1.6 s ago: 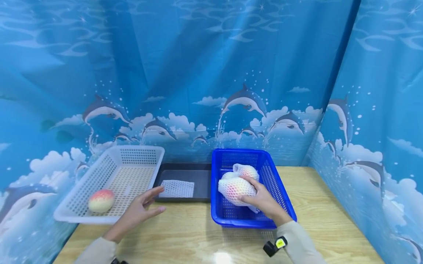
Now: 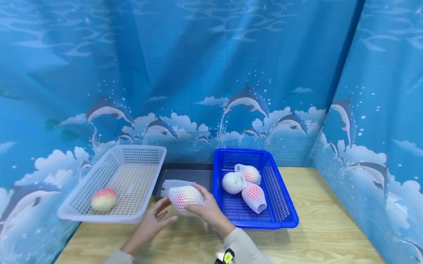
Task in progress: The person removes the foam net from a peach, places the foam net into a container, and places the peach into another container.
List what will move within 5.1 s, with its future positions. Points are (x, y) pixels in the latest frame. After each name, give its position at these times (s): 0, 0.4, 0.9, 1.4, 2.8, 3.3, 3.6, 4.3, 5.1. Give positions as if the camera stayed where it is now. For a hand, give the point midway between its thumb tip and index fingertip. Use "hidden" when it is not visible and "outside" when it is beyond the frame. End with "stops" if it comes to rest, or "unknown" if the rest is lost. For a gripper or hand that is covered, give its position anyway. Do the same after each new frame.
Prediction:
pink and yellow peach: (187, 199) (184, 209) (182, 212) (183, 212) (187, 210) stops
white foam net: (186, 198) (182, 207) (181, 211) (182, 210) (186, 209) stops
left hand: (173, 206) (170, 210) (170, 215) (171, 215) (169, 209) (169, 205) (170, 201) (150, 193) (140, 196)
right hand: (189, 195) (185, 204) (184, 207) (185, 208) (188, 205) (185, 200) (189, 193) (218, 187) (229, 191)

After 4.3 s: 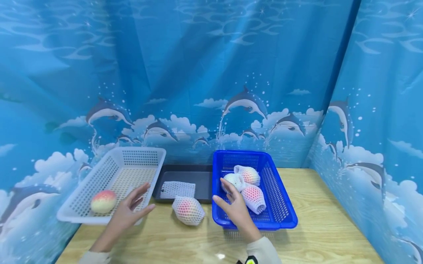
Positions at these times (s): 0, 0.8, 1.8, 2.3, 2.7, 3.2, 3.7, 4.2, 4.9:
left hand: (150, 194) (140, 197) (162, 195) (171, 202) (172, 204) (172, 206) (175, 206) (178, 206) (174, 202)
right hand: (217, 188) (229, 192) (210, 190) (194, 197) (185, 207) (186, 209) (186, 208) (187, 209) (184, 206)

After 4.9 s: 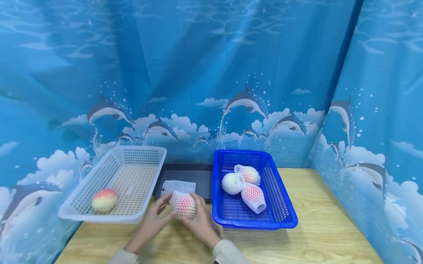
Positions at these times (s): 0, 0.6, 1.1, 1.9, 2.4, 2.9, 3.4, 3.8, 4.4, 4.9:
pink and yellow peach: (184, 205) (188, 196) (201, 193) (205, 194) (205, 196) (203, 194) (199, 195) (195, 196) (190, 198) (185, 197)
white foam net: (183, 204) (185, 194) (198, 192) (203, 194) (204, 196) (203, 194) (201, 195) (199, 196) (194, 199) (195, 198)
left hand: (174, 201) (167, 189) (173, 188) (186, 190) (187, 193) (188, 194) (189, 195) (186, 196) (184, 199) (180, 196)
right hand: (185, 205) (190, 195) (200, 191) (204, 192) (206, 194) (208, 192) (206, 191) (204, 194) (202, 196) (206, 196)

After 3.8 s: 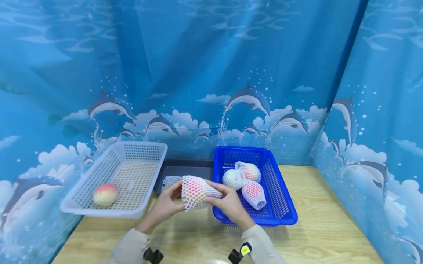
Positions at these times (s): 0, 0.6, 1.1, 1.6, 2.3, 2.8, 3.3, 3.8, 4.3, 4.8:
pink and yellow peach: (196, 192) (190, 194) (186, 193) (182, 188) (180, 189) (168, 188) (152, 185) (137, 185) (122, 184) (120, 189)
white foam net: (200, 192) (194, 195) (195, 194) (195, 189) (196, 190) (203, 186) (206, 179) (202, 174) (198, 169) (192, 159)
left hand: (187, 192) (185, 195) (181, 192) (175, 187) (177, 188) (166, 185) (149, 182) (132, 180) (117, 180) (119, 184)
right hand: (204, 191) (203, 193) (206, 192) (203, 191) (205, 191) (212, 187) (216, 180) (211, 176) (208, 169) (202, 161)

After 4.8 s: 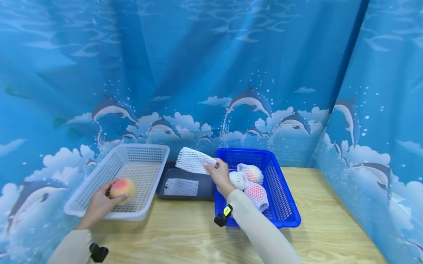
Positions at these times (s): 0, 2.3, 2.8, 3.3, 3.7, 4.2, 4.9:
pink and yellow peach: (123, 191) hidden hidden (131, 200) (129, 201) stops
white foam net: (194, 161) (193, 170) (195, 173) stops
right hand: (204, 163) (200, 176) (191, 179) (187, 181) (183, 173) (190, 164) (222, 163)

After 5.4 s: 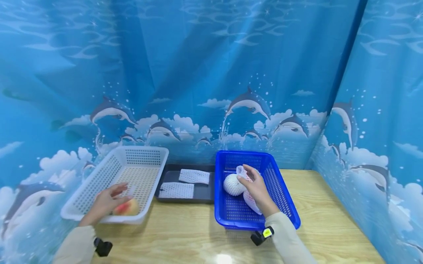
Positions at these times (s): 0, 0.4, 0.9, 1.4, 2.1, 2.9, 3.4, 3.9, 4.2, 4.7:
pink peach in white foam net: (252, 201) (252, 201) (255, 197) (254, 196) (254, 196) (260, 192) (259, 188) (249, 185) (235, 184) (209, 187)
left hand: (129, 190) (129, 186) (141, 182) (153, 187) (165, 192) (168, 191) (171, 192) (177, 190) stops
right hand: (240, 171) (252, 178) (254, 187) (254, 192) (254, 194) (260, 189) (260, 185) (248, 182) (236, 180) (209, 184)

